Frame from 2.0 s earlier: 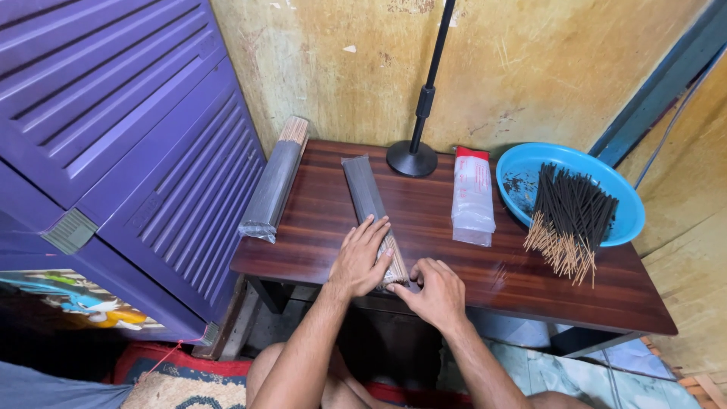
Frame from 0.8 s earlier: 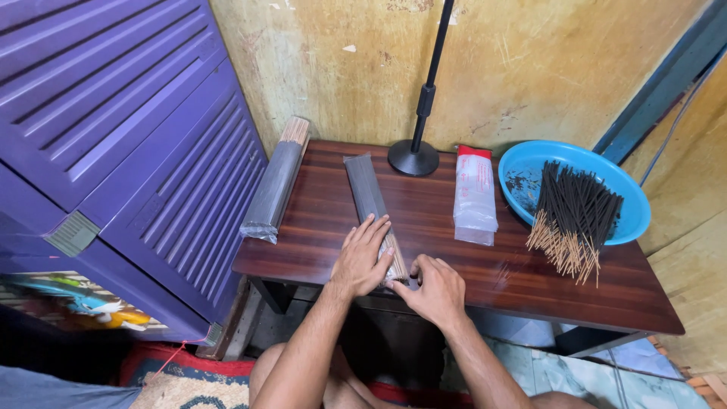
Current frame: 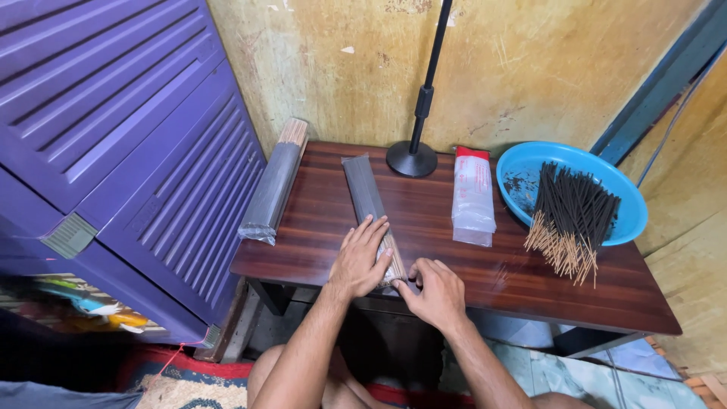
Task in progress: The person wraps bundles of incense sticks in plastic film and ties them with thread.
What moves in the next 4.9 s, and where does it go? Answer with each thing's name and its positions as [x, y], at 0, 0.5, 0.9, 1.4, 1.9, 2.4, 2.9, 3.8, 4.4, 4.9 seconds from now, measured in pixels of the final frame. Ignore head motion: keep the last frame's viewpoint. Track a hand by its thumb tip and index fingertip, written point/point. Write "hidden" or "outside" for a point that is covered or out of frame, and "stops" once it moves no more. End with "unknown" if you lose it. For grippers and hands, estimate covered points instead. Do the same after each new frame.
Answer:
left hand: [388, 253]/[387, 226] [389, 252]/[385, 226] [378, 215]/[375, 192] [384, 217]/[387, 206] [382, 218]/[384, 207] [382, 216]/[385, 206] [383, 230]/[385, 209] stops

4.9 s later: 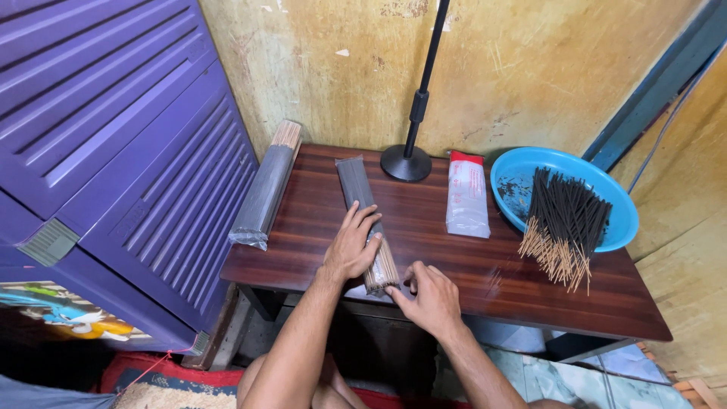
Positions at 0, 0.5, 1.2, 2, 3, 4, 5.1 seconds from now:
single black incense stick: hidden hidden hidden hidden [537, 223] [470, 256] [385, 312]
left hand: [377, 237]/[378, 218] [377, 237]/[378, 218] [377, 237]/[378, 217] [377, 238]/[375, 215] [516, 243]/[507, 250] [437, 294]/[431, 297] [383, 301]/[380, 292]
right hand: [393, 293]/[411, 282] [398, 290]/[412, 283] [396, 286]/[412, 279] [418, 286]/[431, 278] [520, 298]/[522, 308] [467, 278]/[459, 281] [398, 335]/[393, 328]

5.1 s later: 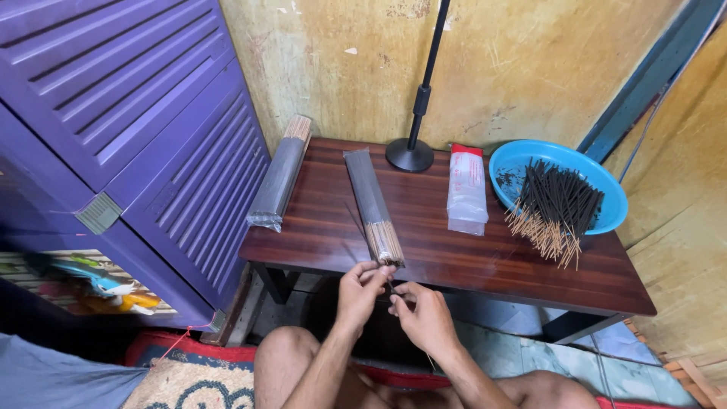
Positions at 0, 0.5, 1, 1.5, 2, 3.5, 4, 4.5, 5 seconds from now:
single black incense stick: [386, 282] [388, 291] [410, 335] [409, 338] [410, 339] [402, 336] [401, 315] [402, 296] [392, 274]
left hand: [384, 271]/[381, 265] [373, 263]/[378, 262] [373, 266]/[369, 257] [374, 267]/[376, 253] [375, 266]/[377, 253] [389, 281]/[391, 288] [381, 269]/[378, 282] [382, 236]/[377, 212] [386, 239]/[380, 213]
right hand: [397, 301]/[394, 295] [398, 305]/[391, 302] [404, 308]/[401, 304] [402, 309]/[399, 304] [402, 308]/[399, 303] [394, 297]/[387, 294] [393, 286]/[387, 288] stops

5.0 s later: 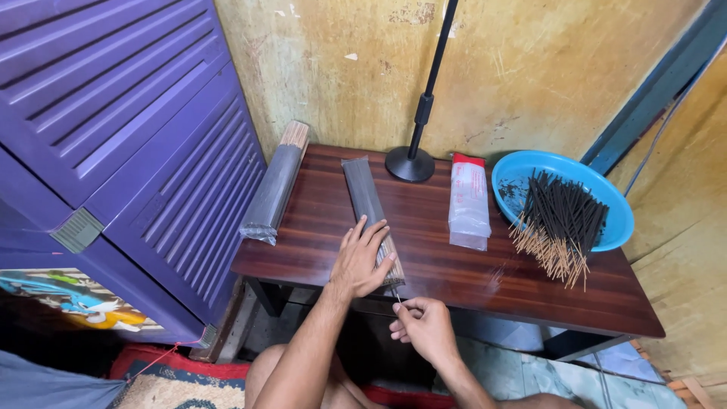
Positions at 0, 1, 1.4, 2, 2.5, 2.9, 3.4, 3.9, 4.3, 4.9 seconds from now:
left hand: [390, 258]/[384, 229] [385, 263]/[380, 232] [385, 263]/[380, 233] [387, 260]/[381, 232] [387, 261]/[382, 232] [385, 261]/[386, 236] [384, 265]/[385, 237] [384, 264]/[385, 235] [385, 265]/[385, 235] [396, 297]/[396, 248]
right hand: [398, 308]/[394, 313] [390, 299]/[386, 304] [387, 300]/[384, 299] [385, 294]/[403, 261] [387, 294]/[405, 262] [390, 295]/[407, 261] [391, 295]/[406, 263] [393, 293]/[409, 262] stops

